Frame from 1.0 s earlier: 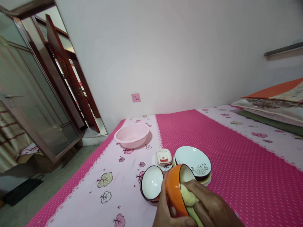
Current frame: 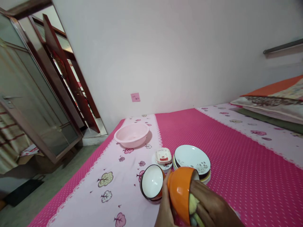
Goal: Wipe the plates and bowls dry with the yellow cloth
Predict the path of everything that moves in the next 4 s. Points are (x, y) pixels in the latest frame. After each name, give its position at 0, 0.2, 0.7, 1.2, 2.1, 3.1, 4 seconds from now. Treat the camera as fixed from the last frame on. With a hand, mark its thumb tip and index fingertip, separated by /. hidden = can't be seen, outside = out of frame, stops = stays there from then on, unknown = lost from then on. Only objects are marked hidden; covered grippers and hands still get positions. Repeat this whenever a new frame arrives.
orange bowl with white inside: (183, 192) (181, 191) (172, 186) (174, 187) (171, 185) (169, 194) (184, 211)
yellow cloth: (194, 207) (191, 206) (179, 191) (182, 204) (178, 193) (219, 180) (195, 189)
left hand: outside/(171, 171) outside/(168, 168) (167, 192)/(162, 169) (175, 213)/(167, 171) (173, 206)/(159, 169) (181, 221)/(161, 172) outside/(180, 185)
right hand: (192, 199)/(180, 200) (190, 199)/(176, 195) (180, 201)/(169, 201) (193, 207)/(172, 188) (177, 202)/(167, 199) (227, 177)/(226, 168) (195, 220)/(182, 178)

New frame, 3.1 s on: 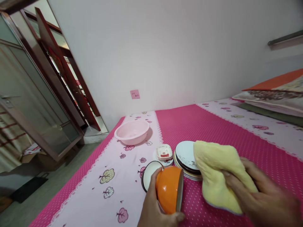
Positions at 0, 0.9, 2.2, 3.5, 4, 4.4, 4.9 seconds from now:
orange bowl with white inside: (170, 190) (185, 207) (171, 193) (165, 191) (168, 198) (166, 192) (167, 197)
yellow cloth: (221, 175) (196, 184) (190, 172) (185, 197) (183, 173) (184, 174) (184, 175)
left hand: (182, 217)/(162, 169) outside/(181, 181) (163, 194)/(157, 175) (149, 187)/(144, 175) (164, 197)/(155, 175) (154, 190)/(144, 174) (157, 192)/(147, 175)
right hand: (230, 173)/(228, 164) (196, 216)/(183, 174) (183, 183)/(178, 164) (174, 189)/(170, 176) (182, 190)/(173, 168) unknown

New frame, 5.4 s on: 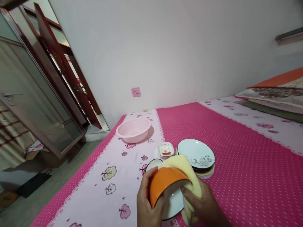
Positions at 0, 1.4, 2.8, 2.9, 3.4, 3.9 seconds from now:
orange bowl with white inside: (170, 192) (157, 176) (174, 182) (164, 176) (176, 178) (170, 180)
yellow cloth: (187, 173) (213, 166) (201, 180) (184, 187) (196, 188) (189, 179)
left hand: (165, 187)/(157, 170) (150, 174)/(151, 169) (153, 179)/(165, 169) (154, 181)/(169, 171) (161, 180)/(166, 168) (156, 178)/(158, 162)
right hand: (180, 184)/(178, 170) (212, 163)/(213, 160) (212, 214)/(205, 183) (188, 220)/(175, 187) (189, 217)/(176, 195) (204, 189)/(192, 177)

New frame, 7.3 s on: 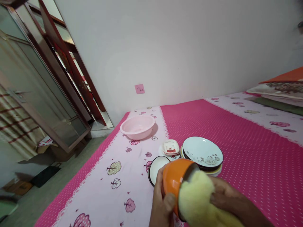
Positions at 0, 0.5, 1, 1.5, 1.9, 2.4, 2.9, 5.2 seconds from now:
orange bowl with white inside: (180, 185) (188, 192) (200, 207) (190, 198) (178, 189) (185, 198) (172, 189) hidden
yellow cloth: (201, 202) (243, 176) (214, 192) (210, 178) (199, 194) (200, 177) (192, 207) hidden
left hand: (170, 188)/(173, 164) (166, 183)/(177, 177) (210, 223)/(203, 192) (185, 199)/(178, 175) (167, 188)/(159, 171) (182, 196)/(174, 170) (155, 181)/(147, 171) (153, 180)/(152, 177)
right hand: (208, 190)/(189, 178) (252, 173)/(243, 149) (208, 208)/(196, 184) (198, 196)/(188, 163) (188, 179)/(185, 171) (193, 180)/(185, 165) (184, 187)/(178, 177) unknown

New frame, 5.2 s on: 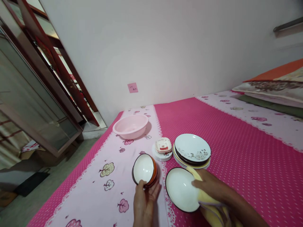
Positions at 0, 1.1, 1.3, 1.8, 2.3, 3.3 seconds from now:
orange bowl with white inside: hidden (178, 183) (178, 182) (173, 170) stops
left hand: (146, 179)/(146, 176) (172, 195)/(170, 192) (175, 190)/(168, 183) (170, 175)/(164, 170) (149, 190)/(150, 190) (136, 159)/(134, 159)

